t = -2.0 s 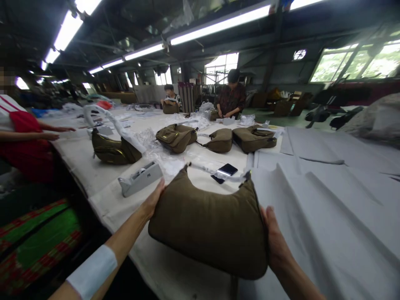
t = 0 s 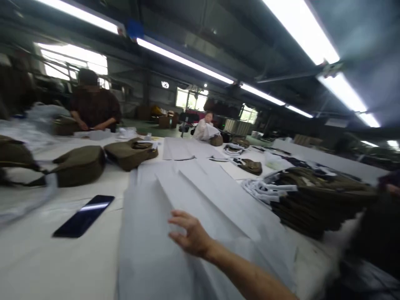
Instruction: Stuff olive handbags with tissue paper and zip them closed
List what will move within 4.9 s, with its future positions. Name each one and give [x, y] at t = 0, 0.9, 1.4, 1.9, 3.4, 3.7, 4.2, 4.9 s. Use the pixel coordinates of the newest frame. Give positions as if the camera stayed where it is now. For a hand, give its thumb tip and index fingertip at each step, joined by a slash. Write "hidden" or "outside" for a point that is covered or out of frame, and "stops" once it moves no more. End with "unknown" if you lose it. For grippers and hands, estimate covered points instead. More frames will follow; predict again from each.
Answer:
olive handbag with wrapped handle: [316, 178] [320, 160] hidden hidden outside hidden outside outside
right hand: [166, 239]/[165, 222] [321, 152]/[322, 150] [219, 195]/[215, 190] unknown

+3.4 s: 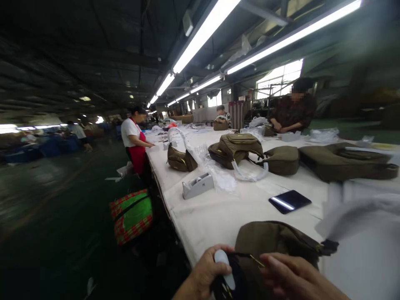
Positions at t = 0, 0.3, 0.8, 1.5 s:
olive handbag with wrapped handle: [275, 254] outside [283, 290] [266, 263]
coiled black shoulder strap: [227, 277] [229, 265] [232, 236] [232, 236]
left hand: [230, 269]/[232, 250] [230, 256]/[236, 245] [273, 276]/[291, 291] [268, 237]/[276, 237]

